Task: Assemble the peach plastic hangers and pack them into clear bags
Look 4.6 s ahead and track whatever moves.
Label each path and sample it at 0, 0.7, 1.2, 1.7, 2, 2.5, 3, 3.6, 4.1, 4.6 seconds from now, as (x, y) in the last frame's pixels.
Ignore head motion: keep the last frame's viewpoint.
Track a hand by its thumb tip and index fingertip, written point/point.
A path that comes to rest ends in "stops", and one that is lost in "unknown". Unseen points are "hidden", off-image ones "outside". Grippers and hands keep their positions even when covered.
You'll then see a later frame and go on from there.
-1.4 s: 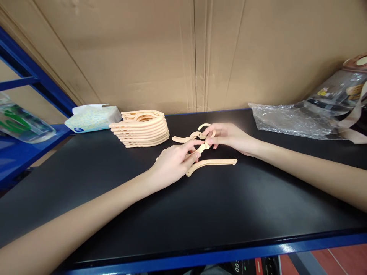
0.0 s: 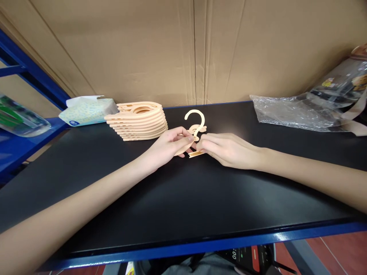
curved peach hanger arm: (202, 152) (221, 142) (220, 140) (215, 142) (216, 142) (217, 145) (216, 147) stops
left hand: (198, 137)/(194, 143) (200, 140)/(201, 145) (200, 143)/(203, 145) (200, 143)/(201, 149) (200, 143)/(201, 147) (199, 143)/(196, 149) (199, 141)/(198, 148) (195, 143)/(192, 153) (195, 144)/(192, 156) (195, 145)/(193, 156)
right hand: (208, 149)/(200, 154) (200, 148)/(212, 151) (198, 147)/(214, 148) (199, 148)/(209, 143) (199, 148)/(204, 142) (199, 150)/(211, 148) (200, 149)/(215, 151) (202, 146)/(220, 152) (203, 146)/(220, 153) (204, 147)/(223, 154)

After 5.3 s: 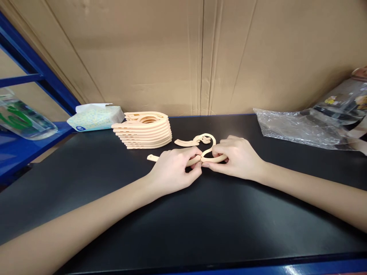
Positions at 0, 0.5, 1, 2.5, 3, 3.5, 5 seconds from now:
peach hanger arm with large hook: (196, 158) (195, 158) (196, 158) (217, 163) stops
curved peach hanger arm: (222, 157) (217, 151) (214, 139) (213, 147) (213, 147) (212, 148) (215, 151)
small peach hanger clip: (194, 141) (194, 141) (194, 141) (194, 141) (194, 141) (197, 140) (197, 153)
left hand: (198, 163)/(200, 161) (202, 162)/(195, 162) (202, 162)/(196, 163) (204, 164)/(205, 164) (200, 154)/(202, 153) (189, 149)/(195, 146) (198, 154)/(199, 153)
right hand: (203, 162)/(223, 162) (211, 144)/(222, 150) (207, 146)/(210, 140) (221, 148)/(213, 149) (220, 145)/(213, 145) (217, 142)/(212, 140) (210, 150)/(209, 150)

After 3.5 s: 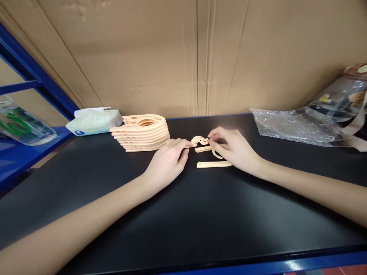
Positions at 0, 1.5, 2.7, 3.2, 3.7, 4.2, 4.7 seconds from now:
peach hanger arm with large hook: (216, 163) (214, 164) (212, 170) (211, 172) (211, 166) (210, 163) (210, 158)
small peach hanger clip: (194, 141) (194, 154) (191, 147) (196, 153) (196, 152) (194, 150) (192, 148)
left hand: (186, 150)/(193, 147) (195, 155)/(197, 154) (194, 150)/(191, 153) (200, 157)/(202, 154) (199, 155)/(203, 153) (198, 153)/(203, 153) (197, 150)/(198, 155)
right hand: (213, 142)/(209, 141) (207, 151)/(206, 151) (201, 175)/(216, 171) (201, 178)/(216, 173) (201, 171)/(215, 167) (204, 164)/(213, 165) (204, 164)/(206, 165)

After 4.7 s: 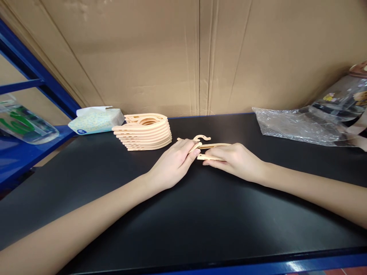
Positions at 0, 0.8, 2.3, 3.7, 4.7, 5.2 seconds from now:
curved peach hanger arm: (217, 145) (215, 137) (214, 130) (216, 136) (214, 133) (209, 130)
small peach hanger clip: (195, 147) (191, 143) (195, 155) (192, 162) stops
left hand: (199, 149)/(201, 154) (195, 144)/(195, 152) (204, 160)/(188, 164) (198, 162)/(186, 165) (199, 163)/(191, 164) (197, 159)/(190, 162)
right hand: (206, 163)/(209, 164) (206, 158)/(212, 160) (209, 158)/(204, 156) (207, 162)/(206, 161) (207, 162)/(204, 161) (209, 152)/(211, 151)

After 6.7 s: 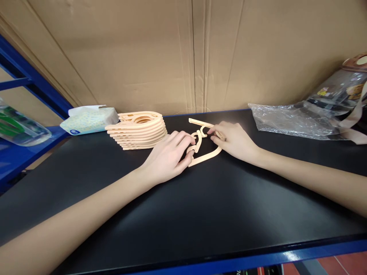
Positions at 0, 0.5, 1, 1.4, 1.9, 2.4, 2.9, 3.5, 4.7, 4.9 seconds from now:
peach hanger arm with large hook: (207, 157) (207, 158) (208, 158) (206, 157) (204, 156) (200, 154) (200, 154) (193, 166) (185, 153) (183, 152)
curved peach hanger arm: (206, 125) (207, 125) (209, 124) (208, 125) (204, 128) (202, 137) (202, 138) (200, 148) (198, 179) (196, 177)
small peach hanger clip: (197, 145) (197, 147) (202, 150) (205, 155) (198, 154) (194, 149) (195, 150) (187, 157) (193, 143) (192, 142)
small peach hanger clip: (192, 135) (192, 135) (192, 135) (192, 135) (192, 135) (192, 135) (192, 135) (192, 135) (204, 139) (209, 146)
left hand: (193, 151)/(194, 148) (202, 166)/(195, 152) (200, 166)/(199, 155) (196, 165)/(201, 160) (190, 160)/(197, 150) (193, 155)/(190, 149) (192, 154)/(192, 150) (190, 151)/(191, 152) (188, 149)/(197, 152) (187, 148)/(196, 150)
right hand: (214, 137)/(209, 135) (215, 133)/(209, 136) (215, 132)/(211, 136) (214, 134)/(212, 137) (214, 137)/(210, 139) (214, 143)/(209, 145) (213, 144)/(209, 147) (204, 166)/(207, 164) (210, 137)/(210, 141) (213, 136)/(208, 140)

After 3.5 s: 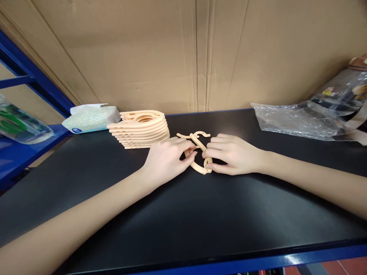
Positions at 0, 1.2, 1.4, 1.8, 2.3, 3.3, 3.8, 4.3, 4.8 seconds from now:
peach hanger arm with large hook: (196, 166) (187, 153) (186, 152) (185, 150) (187, 148) (187, 149) (190, 146) (193, 142) (195, 141)
curved peach hanger arm: (202, 147) (200, 179) (199, 177) (197, 177) (197, 164) (193, 159) (195, 157) (198, 156) (198, 157)
small peach hanger clip: (190, 157) (195, 143) (195, 141) (192, 141) (194, 142) (196, 143) (197, 142) hidden hidden
small peach hanger clip: (193, 135) (207, 139) (213, 146) (219, 150) (220, 146) (221, 148) (222, 144) (222, 148) (221, 151)
left hand: (193, 151)/(193, 152) (191, 148)/(200, 152) (190, 147)/(199, 149) (189, 143)/(196, 145) (205, 169)/(206, 147) (192, 146)/(196, 149) (203, 162)/(202, 153) (202, 160)/(201, 159) (204, 161)/(204, 160)
right hand: (206, 166)/(210, 164) (213, 137)/(213, 140) (217, 135)/(211, 140) (218, 139)/(211, 143) (226, 139)/(215, 143) (222, 151)/(226, 153) (224, 148)/(227, 151) (224, 148)/(227, 156) (216, 154)/(219, 160)

